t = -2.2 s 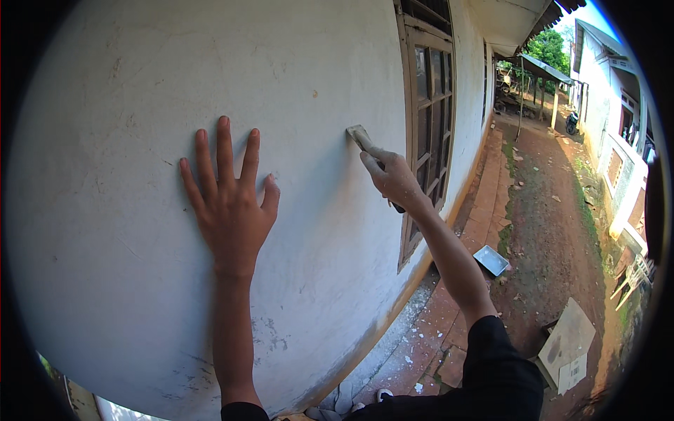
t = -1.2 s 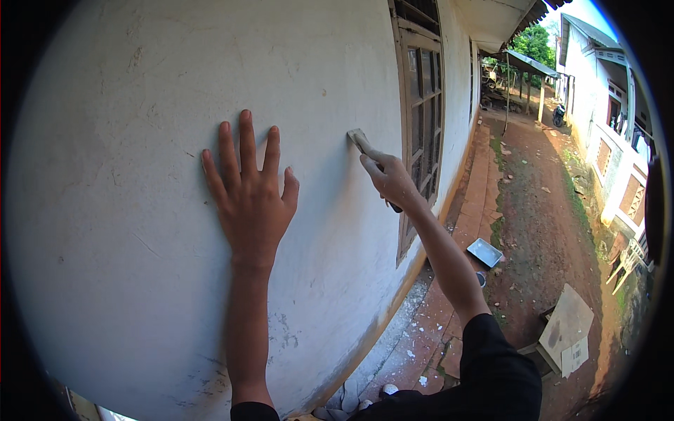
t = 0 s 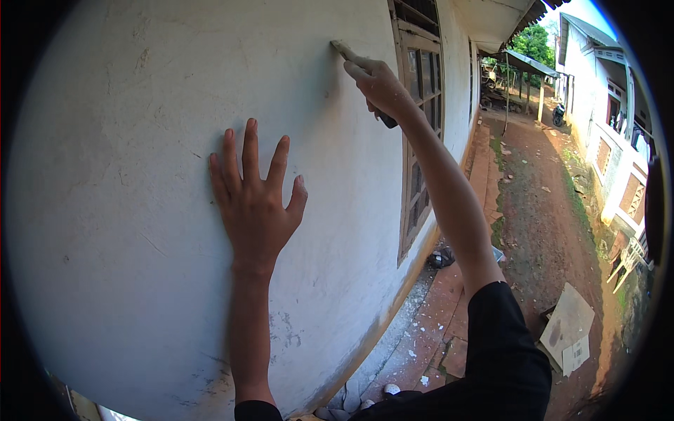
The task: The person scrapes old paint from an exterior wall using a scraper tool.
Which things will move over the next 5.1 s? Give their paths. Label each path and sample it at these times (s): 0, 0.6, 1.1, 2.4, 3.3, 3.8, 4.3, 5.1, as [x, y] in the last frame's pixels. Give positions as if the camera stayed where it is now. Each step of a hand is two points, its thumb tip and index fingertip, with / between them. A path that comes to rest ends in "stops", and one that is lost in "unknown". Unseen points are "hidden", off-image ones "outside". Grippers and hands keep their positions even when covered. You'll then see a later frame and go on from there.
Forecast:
paint scraper with black handle: [350, 57] [348, 71] [342, 65] hidden [410, 338] [434, 290] [402, 152] [397, 113]
left hand: [291, 178]/[285, 141] [275, 179]/[276, 148] [248, 206]/[247, 167] [265, 201]/[264, 163] [248, 211]/[249, 172] [240, 216]/[244, 169] [239, 210]/[232, 174] [251, 213]/[225, 175]
right hand: [352, 71]/[350, 69] [348, 86]/[347, 81] [339, 82]/[340, 75] [416, 320]/[420, 321] [401, 335]/[405, 342] [431, 288]/[427, 281] [404, 158]/[404, 146] [401, 121]/[399, 113]

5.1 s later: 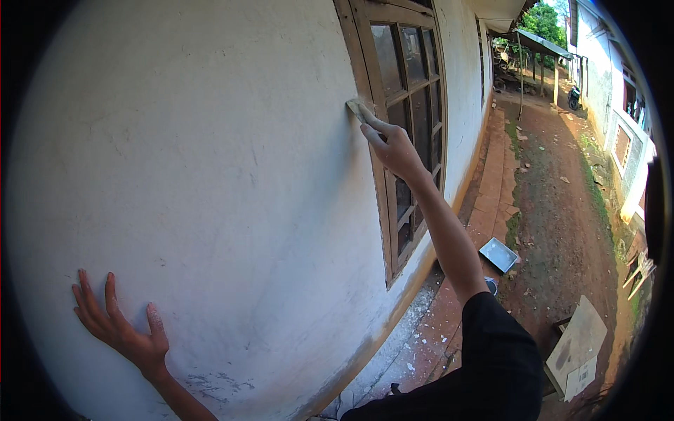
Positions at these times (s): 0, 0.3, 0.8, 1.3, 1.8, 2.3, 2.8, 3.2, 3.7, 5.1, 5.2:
paint scraper with black handle: [363, 117] [361, 105] [368, 114] [357, 68] [353, 66] [341, 23] [346, 25] [349, 21] [348, 54] [354, 124] [343, 86]
right hand: [367, 129]/[367, 117] [364, 117]/[365, 104] [367, 120]/[368, 106] [361, 82]/[362, 74] [353, 70]/[355, 56] [341, 32]/[344, 24] [350, 34]/[348, 24] [350, 29]/[348, 18] [349, 67]/[349, 56] [355, 132]/[356, 120] [345, 95]/[346, 86]

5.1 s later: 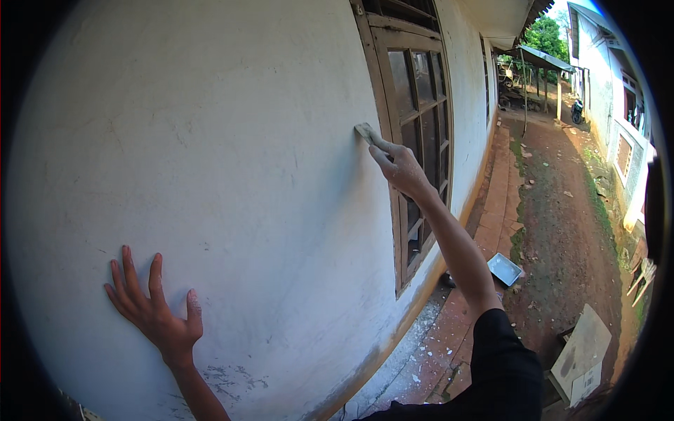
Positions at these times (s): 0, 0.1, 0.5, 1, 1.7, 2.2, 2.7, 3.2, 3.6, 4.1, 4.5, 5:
paint scraper with black handle: [371, 140] [362, 107] [365, 119] [355, 70] [348, 72] [350, 72] [348, 86] [345, 54] [347, 24] [339, 5] [360, 118] [345, 64]
right hand: [372, 146]/[372, 136] [365, 114]/[364, 106] [366, 119]/[366, 107] [360, 83]/[360, 73] [349, 81]/[349, 69] [350, 83]/[351, 75] [351, 93]/[351, 83] [346, 62]/[346, 53] [346, 30]/[347, 23] [337, 13]/[341, 8] [364, 126]/[364, 112] [345, 73]/[347, 61]

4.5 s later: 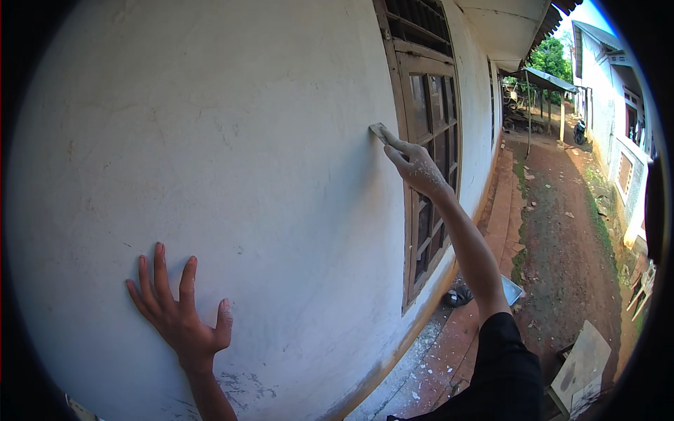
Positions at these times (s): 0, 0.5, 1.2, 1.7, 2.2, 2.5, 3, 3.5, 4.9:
paint scraper with black handle: [384, 139] [373, 86] [384, 131] [361, 105] [359, 46] [354, 72] [368, 129] [352, 71] [360, 126]
right hand: [388, 146]/[387, 133] [374, 96]/[373, 83] [386, 131]/[382, 110] [365, 113]/[362, 96] [360, 54]/[356, 49] [358, 82]/[353, 69] [368, 134]/[367, 115] [353, 79]/[352, 67] [359, 125]/[360, 108]

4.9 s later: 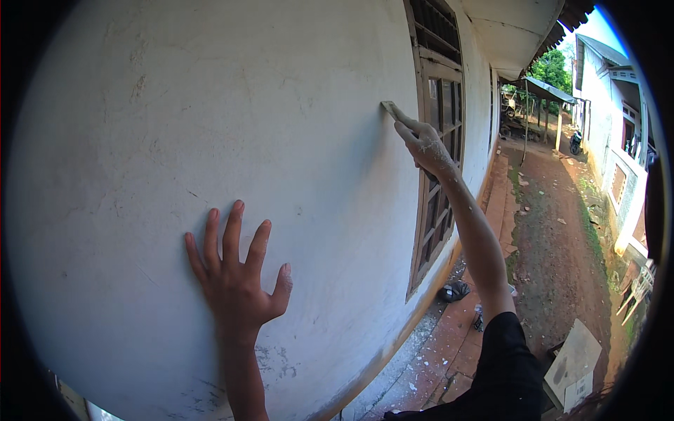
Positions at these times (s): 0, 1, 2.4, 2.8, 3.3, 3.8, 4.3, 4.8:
paint scraper with black handle: [396, 117] hidden [446, 224] [385, 122] [392, 83] [388, 65] stops
left hand: [277, 265]/[263, 225] [279, 272]/[259, 238] [222, 290]/[214, 263] [221, 290]/[210, 263] [230, 289]/[219, 263] stops
right hand: [397, 115]/[395, 102] [443, 374]/[445, 377] [451, 235]/[446, 220] [391, 135]/[386, 121] [398, 89]/[389, 88] [395, 78]/[384, 71] [395, 74]/[384, 69] [392, 71]/[381, 72]

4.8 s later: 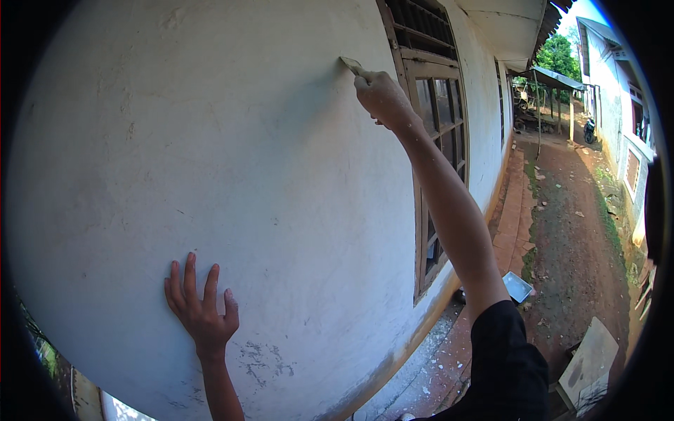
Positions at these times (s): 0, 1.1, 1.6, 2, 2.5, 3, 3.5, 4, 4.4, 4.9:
paint scraper with black handle: [358, 72] [361, 70] [357, 83] [360, 91] [354, 25] [359, 85] [358, 96] [348, 18] [368, 135] [347, 15]
left hand: [222, 291]/[212, 268] [221, 291]/[211, 268] [222, 293]/[210, 270] [222, 296]/[209, 273] [228, 294]/[214, 269] [231, 295]/[217, 270] [226, 298]/[210, 273] [236, 302]/[220, 274] [239, 302]/[225, 274] [238, 302]/[225, 273]
right hand: [362, 80]/[355, 81] [366, 80]/[358, 78] [362, 92]/[355, 81] [370, 102]/[363, 97] [358, 35]/[357, 33] [367, 98]/[365, 90] [363, 105]/[361, 93] [349, 26]/[357, 22] [375, 146]/[372, 131] [348, 22]/[353, 32]

